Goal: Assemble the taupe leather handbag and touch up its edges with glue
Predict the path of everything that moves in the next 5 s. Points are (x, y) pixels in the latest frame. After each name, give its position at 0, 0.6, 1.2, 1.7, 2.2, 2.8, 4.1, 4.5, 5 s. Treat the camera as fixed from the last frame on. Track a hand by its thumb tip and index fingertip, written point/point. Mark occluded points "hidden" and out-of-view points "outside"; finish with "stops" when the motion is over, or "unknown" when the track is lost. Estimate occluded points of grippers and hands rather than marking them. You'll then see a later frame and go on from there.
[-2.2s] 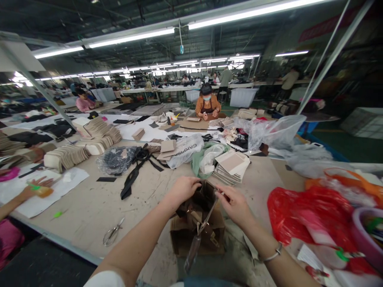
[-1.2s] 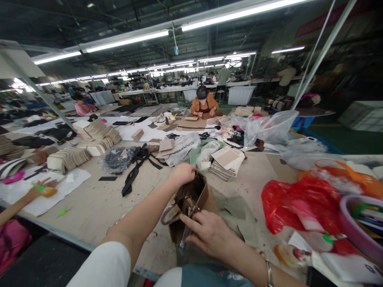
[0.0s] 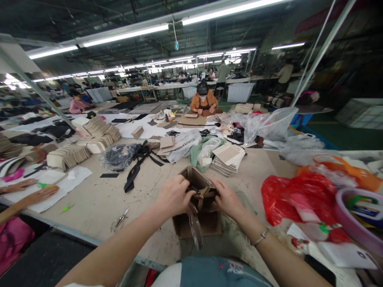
taupe leather handbag: (197, 204) (198, 203) (196, 206) (195, 206) (193, 206) stops
left hand: (194, 194)/(188, 189) (203, 212)/(211, 210) (196, 193)/(196, 189) (195, 183)/(194, 184) (198, 180)/(197, 180) (199, 179)/(197, 180) (198, 187)/(198, 185) (200, 191)/(201, 183) (201, 186)/(201, 186)
right hand: (221, 196)/(210, 179) (218, 195)/(208, 180) (217, 194)/(208, 179) (208, 187)/(204, 182) (210, 182)/(206, 180) (210, 180)/(211, 184) (208, 185)/(203, 181) stops

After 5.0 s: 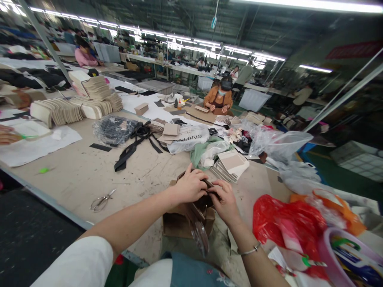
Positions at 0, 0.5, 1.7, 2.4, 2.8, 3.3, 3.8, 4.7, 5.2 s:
left hand: (206, 193)/(206, 192) (206, 186)/(206, 189) (206, 186)/(205, 186) (207, 184)/(204, 185) (207, 184)/(205, 185) (202, 186)/(200, 183) (201, 180)/(198, 181) stops
right hand: (212, 192)/(208, 191) (213, 190)/(212, 182) (214, 189)/(215, 182) (214, 188)/(213, 192) (210, 189)/(210, 187) (211, 188)/(212, 194) (206, 192)/(210, 183) (207, 188)/(210, 177) (209, 188)/(208, 184)

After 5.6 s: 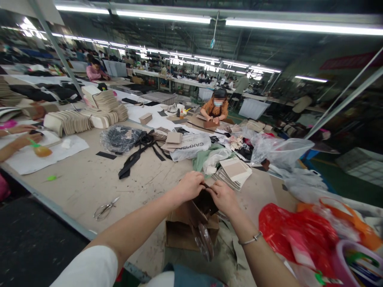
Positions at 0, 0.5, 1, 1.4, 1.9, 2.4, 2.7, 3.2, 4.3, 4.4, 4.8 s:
left hand: (203, 187)/(203, 185) (200, 188)/(198, 187) (204, 186)/(201, 186) (204, 185)/(201, 186) (202, 186)/(200, 186) (198, 197)/(198, 184) (199, 187)/(196, 187) (202, 182)/(197, 183) (198, 193)/(197, 174) (192, 191)/(198, 175) (184, 183)/(199, 175)
right hand: (208, 189)/(209, 192) (209, 190)/(212, 197) (212, 194)/(214, 202) (210, 199)/(212, 199) (207, 190)/(210, 196) (208, 189)/(212, 196) (208, 191)/(212, 199) (209, 192)/(213, 202) (208, 187)/(211, 193) (208, 187)/(210, 193) (205, 195)/(210, 197)

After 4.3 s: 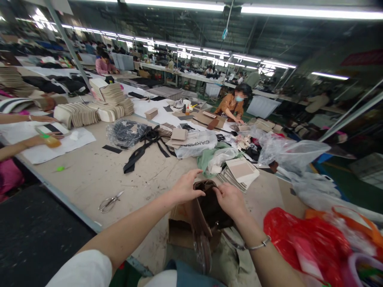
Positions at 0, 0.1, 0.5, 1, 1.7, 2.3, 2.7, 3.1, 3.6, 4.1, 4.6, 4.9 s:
left hand: (204, 194)/(204, 174) (197, 191)/(204, 175) (190, 183)/(206, 175) (202, 186)/(203, 185) (203, 191)/(204, 170) (196, 187)/(201, 179) (202, 187)/(201, 184) (203, 185)/(203, 187) (202, 183)/(201, 183) (200, 179)/(199, 180) stops
right hand: (215, 188)/(217, 194) (214, 188)/(216, 194) (211, 196)/(216, 199) (209, 195)/(212, 193) (210, 183)/(211, 187) (210, 188)/(212, 195) (211, 188)/(213, 194) (212, 189)/(213, 194) (211, 189)/(212, 194) (205, 184)/(204, 179) (204, 180)/(207, 184) (205, 183)/(207, 185)

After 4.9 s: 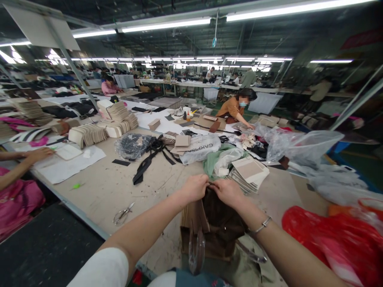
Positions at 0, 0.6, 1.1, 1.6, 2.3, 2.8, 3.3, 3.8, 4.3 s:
left hand: (206, 184)/(207, 185) (208, 194)/(206, 177) (204, 189)/(205, 186) (203, 188)/(205, 186) (205, 188)/(205, 186) (206, 187)/(208, 185) (207, 185)/(209, 184) (206, 183)/(206, 186) (210, 183)/(209, 186)

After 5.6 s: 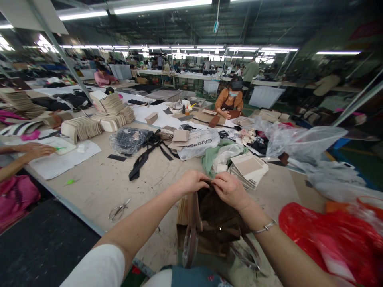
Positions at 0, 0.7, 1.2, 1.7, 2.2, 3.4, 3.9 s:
right hand: (214, 183)/(212, 185) (216, 183)/(213, 185) (216, 181)/(215, 182) (215, 184)/(215, 178) (216, 183)/(214, 186) stops

